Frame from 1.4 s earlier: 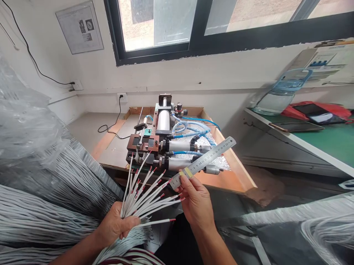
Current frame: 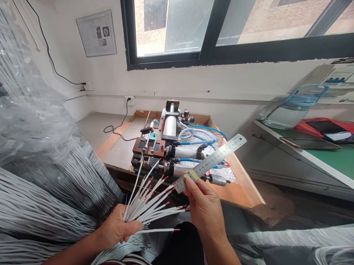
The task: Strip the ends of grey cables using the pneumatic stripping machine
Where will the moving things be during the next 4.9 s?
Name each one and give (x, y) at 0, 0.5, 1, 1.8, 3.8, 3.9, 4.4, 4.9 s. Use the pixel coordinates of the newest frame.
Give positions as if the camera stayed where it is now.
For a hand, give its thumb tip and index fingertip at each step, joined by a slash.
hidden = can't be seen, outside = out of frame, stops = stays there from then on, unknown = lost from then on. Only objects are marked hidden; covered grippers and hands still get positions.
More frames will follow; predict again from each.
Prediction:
steel ruler: (211, 162) (209, 163) (215, 164) (202, 158) (216, 172) (223, 171) (208, 171) (215, 173)
bundle of grey cables with stripped red tips: (136, 213) (135, 214) (134, 213) (134, 213) (139, 218) (139, 217) (143, 222) (142, 222)
left hand: (141, 224)/(131, 234) (141, 223)/(132, 231) (141, 224)/(133, 231) (141, 225)/(133, 232) (143, 229)/(139, 233) (142, 229)/(139, 235) stops
right hand: (186, 180)/(182, 179) (186, 180)/(182, 178) (189, 178)/(186, 178) (177, 176)/(175, 177) (181, 191)/(181, 188) (185, 189)/(185, 187) (180, 192)/(178, 190) (180, 194)/(177, 195)

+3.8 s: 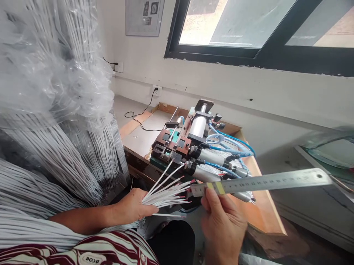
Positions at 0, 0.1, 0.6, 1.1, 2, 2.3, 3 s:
steel ruler: (257, 183) (268, 186) (245, 180) (253, 184) (271, 197) (265, 197) (304, 210)
bundle of grey cables with stripped red tips: (154, 199) (154, 199) (155, 203) (155, 204) (157, 209) (158, 209) (157, 206)
left hand: (157, 209)/(151, 211) (155, 209)/(151, 212) (156, 209)/(152, 213) (156, 209)/(151, 213) (158, 217)/(153, 220) (159, 216)/(155, 220) (158, 214)/(152, 218)
right hand: (208, 189)/(204, 187) (212, 189)/(209, 187) (204, 190)/(199, 187) (203, 192)/(197, 192) (233, 196)/(225, 196) (233, 198)/(226, 200) (247, 202)/(238, 200)

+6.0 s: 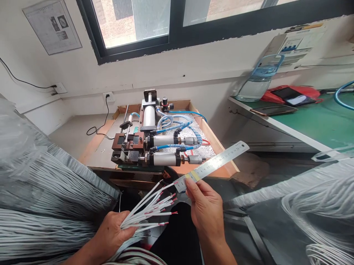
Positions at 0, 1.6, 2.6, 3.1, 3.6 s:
bundle of grey cables with stripped red tips: (134, 218) hidden (78, 191) (81, 232) outside

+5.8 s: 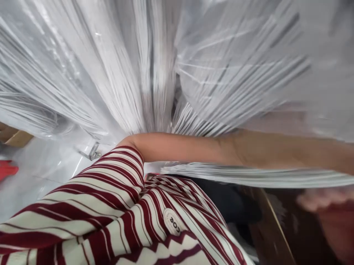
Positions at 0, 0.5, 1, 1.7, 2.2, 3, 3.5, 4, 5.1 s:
bundle of unstripped grey cables: hidden (270, 208) (337, 246) outside outside outside hidden hidden outside

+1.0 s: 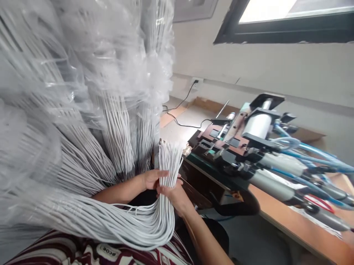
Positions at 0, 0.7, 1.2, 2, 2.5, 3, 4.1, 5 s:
bundle of unstripped grey cables: (167, 188) (184, 170) (174, 166) (167, 167) (183, 159) (193, 152) (182, 164) (185, 166)
single grey cable: hidden (212, 146) (186, 163) (189, 194) (208, 170) (216, 156) (216, 171) (218, 171)
single grey cable: hidden hidden hidden hidden hidden hidden (205, 160) (217, 162)
left hand: (169, 173)/(176, 178) (195, 165)/(198, 162) (184, 158)/(186, 153) (177, 157)/(177, 156) (196, 154)/(195, 150) (205, 149)/(204, 147) (193, 162)/(191, 156) (196, 163)/(194, 158)
right hand: (161, 189)/(161, 185) (175, 173)/(172, 169) (182, 172)/(179, 172) (187, 189)/(187, 192) (209, 167)/(202, 168) (217, 155)/(209, 156) (204, 160)/(199, 160) (202, 160)/(195, 162)

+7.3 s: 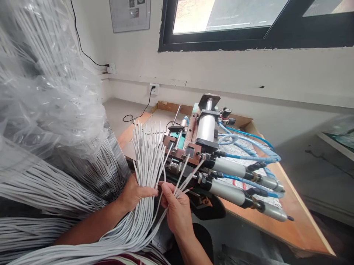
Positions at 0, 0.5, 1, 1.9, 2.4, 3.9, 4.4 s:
single grey cable: (179, 180) (182, 191) (181, 196) hidden hidden hidden hidden
single grey cable: (165, 178) (168, 189) (166, 193) hidden hidden hidden hidden
single grey cable: hidden hidden (158, 171) (168, 183) (177, 181) (186, 181) (192, 179)
single grey cable: hidden hidden hidden (160, 160) (166, 172) (177, 177) (187, 179)
left hand: (158, 193)/(157, 180) (154, 187)/(151, 180) (155, 190)/(152, 181) (158, 187)/(156, 178) (160, 193)/(159, 182) (160, 189)/(159, 181) (159, 187)/(158, 178)
right hand: (164, 184)/(159, 186) (165, 201)/(160, 205) (164, 203)/(159, 208) (168, 182)/(165, 185) (165, 177)/(161, 181) (163, 180)/(160, 184) (169, 175)/(166, 179)

